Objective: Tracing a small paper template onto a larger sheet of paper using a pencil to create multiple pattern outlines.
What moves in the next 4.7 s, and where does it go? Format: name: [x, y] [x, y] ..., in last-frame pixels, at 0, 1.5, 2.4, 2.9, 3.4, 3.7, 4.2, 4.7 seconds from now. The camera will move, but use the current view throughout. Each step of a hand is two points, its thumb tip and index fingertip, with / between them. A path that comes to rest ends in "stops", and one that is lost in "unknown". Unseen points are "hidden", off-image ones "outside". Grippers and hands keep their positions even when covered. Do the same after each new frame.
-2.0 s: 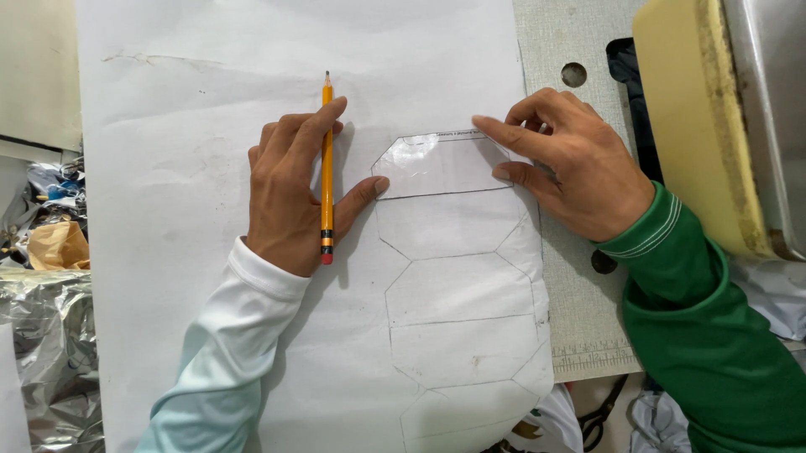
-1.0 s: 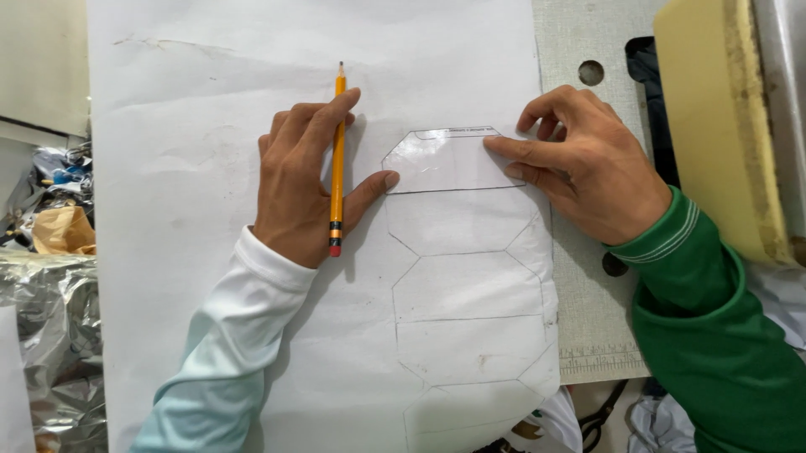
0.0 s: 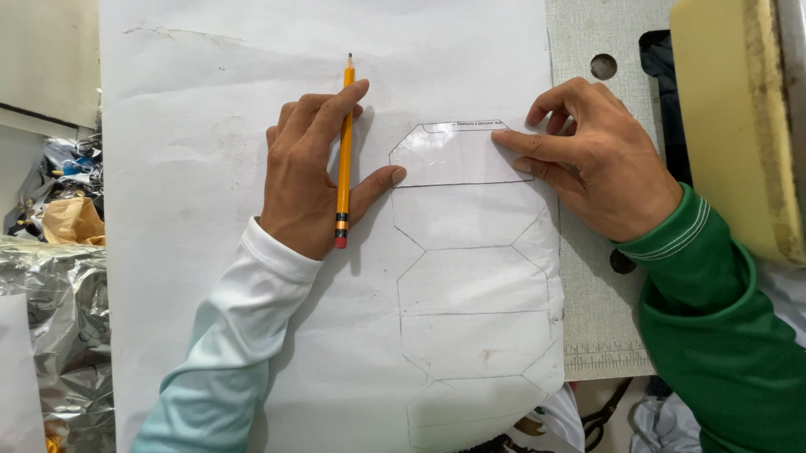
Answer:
yellow pencil: [346, 151] [429, 205] [474, 164] [557, 121] [639, 113] [589, 165] [619, 133] [618, 133]
small glossy paper template: [461, 154] [473, 152] [474, 162] [481, 161] [481, 159] [478, 162] [474, 161] [471, 158]
left hand: [407, 171]/[365, 90] [428, 193]/[472, 172] [430, 199]/[477, 187] [419, 200]/[478, 193] [405, 203]/[478, 187] [412, 202]/[472, 186] [488, 238]/[490, 178] [497, 245]/[496, 175]
right hand: [521, 156]/[497, 137] [524, 157]/[504, 136] [528, 135]/[538, 136] [659, 83]/[634, 56] [597, 111]/[589, 108] [523, 137]/[508, 132] [548, 101]/[507, 111] [556, 94]/[505, 97]

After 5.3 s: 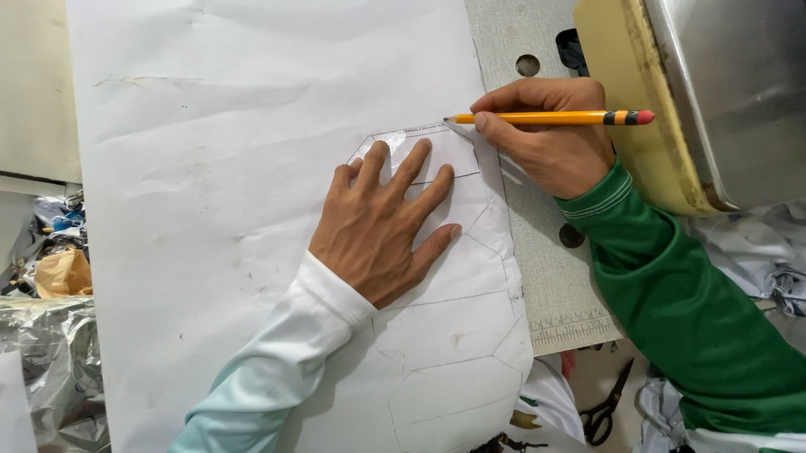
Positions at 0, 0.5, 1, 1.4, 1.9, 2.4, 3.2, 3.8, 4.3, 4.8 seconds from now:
yellow pencil: [548, 118] [545, 127] [567, 141] [572, 143] [578, 139] [574, 140] [581, 165] [588, 149] [578, 165] [604, 141]
right hand: [473, 112]/[475, 107] [476, 117]/[471, 115] [488, 136]/[488, 133] [491, 136]/[490, 135] [496, 126]/[497, 128] [492, 127]/[496, 126] [490, 160]/[500, 159] [496, 132]/[500, 130] [490, 153]/[497, 152] [503, 114]/[515, 105]

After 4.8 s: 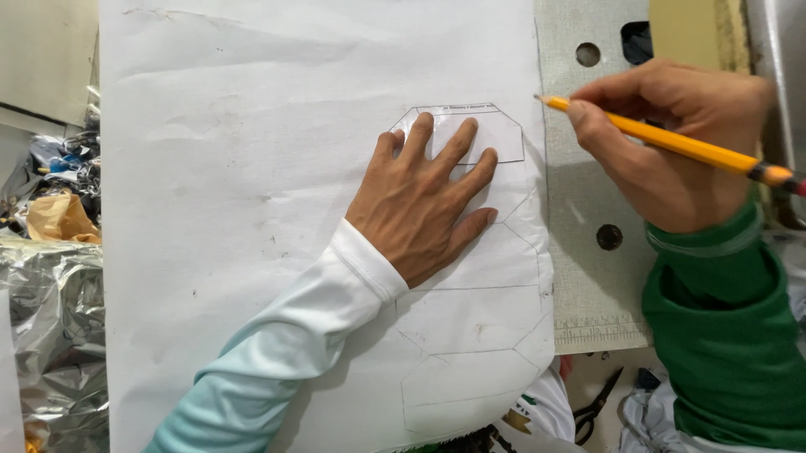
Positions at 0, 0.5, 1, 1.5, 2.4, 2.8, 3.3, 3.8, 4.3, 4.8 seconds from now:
yellow pencil: [667, 141] [542, 45] [503, 27] [510, 27] [599, 17] [544, 50] [498, 87] [504, 92] [472, 114] [425, 154]
small glossy paper template: [458, 135] [450, 135] [446, 126] [447, 126] [454, 123] [454, 123] [449, 125] [448, 131] [437, 134] [468, 143]
left hand: [492, 214]/[485, 153] [497, 224]/[482, 148] [500, 224]/[478, 142] [499, 221]/[478, 141] [501, 218]/[487, 139] [499, 217]/[486, 138] [478, 177]/[488, 130] [462, 174]/[471, 165] [398, 136]/[428, 69] [407, 141]/[432, 107]
right hand: [562, 100]/[576, 92] [468, 57]/[467, 51] [443, 44]/[442, 64] [443, 46]/[446, 66] [519, 38]/[522, 57] [480, 64]/[465, 47] [467, 80]/[435, 77] [463, 80]/[443, 93] [440, 135]/[433, 101] [436, 152]/[439, 146]

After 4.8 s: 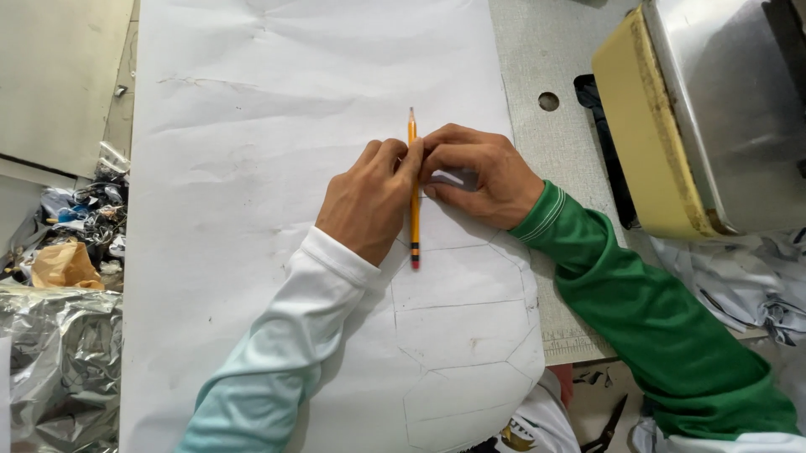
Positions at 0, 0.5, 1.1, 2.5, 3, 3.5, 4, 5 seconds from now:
yellow pencil: [414, 189] [395, 166] [385, 168] [331, 162] [334, 165] [312, 176] [312, 178] [360, 232]
small glossy paper template: [451, 177] [435, 165] [429, 166] [426, 169] [426, 168] [425, 168] [429, 170] [424, 163]
left hand: [399, 179]/[419, 149] [390, 162]/[413, 137] [375, 195]/[385, 144] [342, 147]/[373, 155] [344, 153]/[373, 162] [325, 160]/[341, 188] [324, 160]/[346, 183] [373, 213]/[372, 204]
right hand: [424, 186]/[426, 181] [424, 181]/[398, 178] [426, 185]/[391, 185] stops

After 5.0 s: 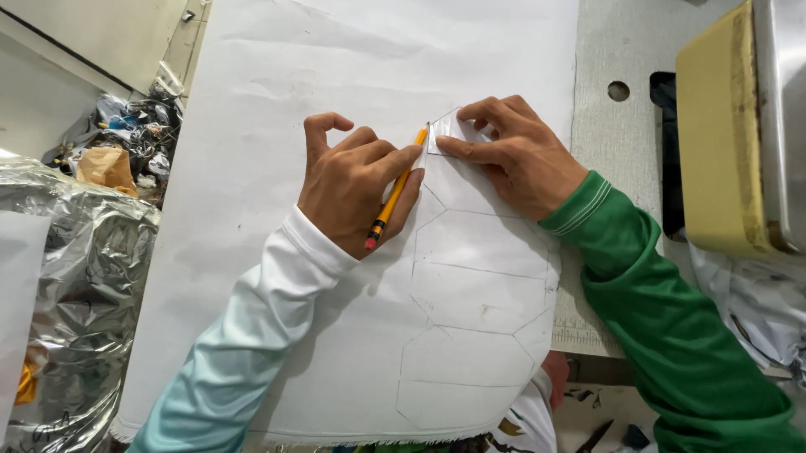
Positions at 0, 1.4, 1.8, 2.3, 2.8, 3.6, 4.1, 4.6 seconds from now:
yellow pencil: [399, 185] [382, 157] [401, 64] [402, 114] [424, 40] [473, 64] [468, 54] [469, 57]
small glossy paper template: [475, 135] [484, 132] [503, 124] [530, 168] [506, 130] [501, 122] [500, 128] [501, 129]
left hand: [417, 168]/[417, 160] [413, 135]/[417, 128] [424, 91]/[417, 31] [426, 135]/[416, 76] [462, 88]/[437, 4] [453, 119]/[487, 40] [469, 118]/[471, 27] [460, 117]/[471, 30]
right hand: [477, 150]/[438, 148] [475, 148]/[444, 144] [515, 128]/[487, 104] [522, 132]/[516, 107] [495, 133]/[554, 112] [517, 134]/[526, 114] [518, 149]/[529, 129] [521, 144]/[528, 130]

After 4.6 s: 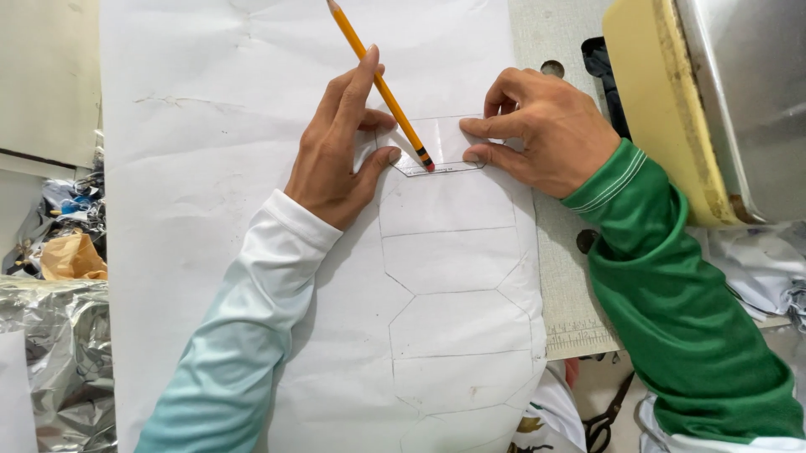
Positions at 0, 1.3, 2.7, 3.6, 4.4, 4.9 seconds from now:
yellow pencil: [380, 84] [377, 82] [377, 83] [426, 105] [421, 107] [428, 114]
left hand: [392, 144]/[371, 59] [387, 141]/[370, 58] [402, 157]/[373, 57] [386, 158]/[430, 85] [382, 162]/[423, 86] [398, 167]/[431, 93]

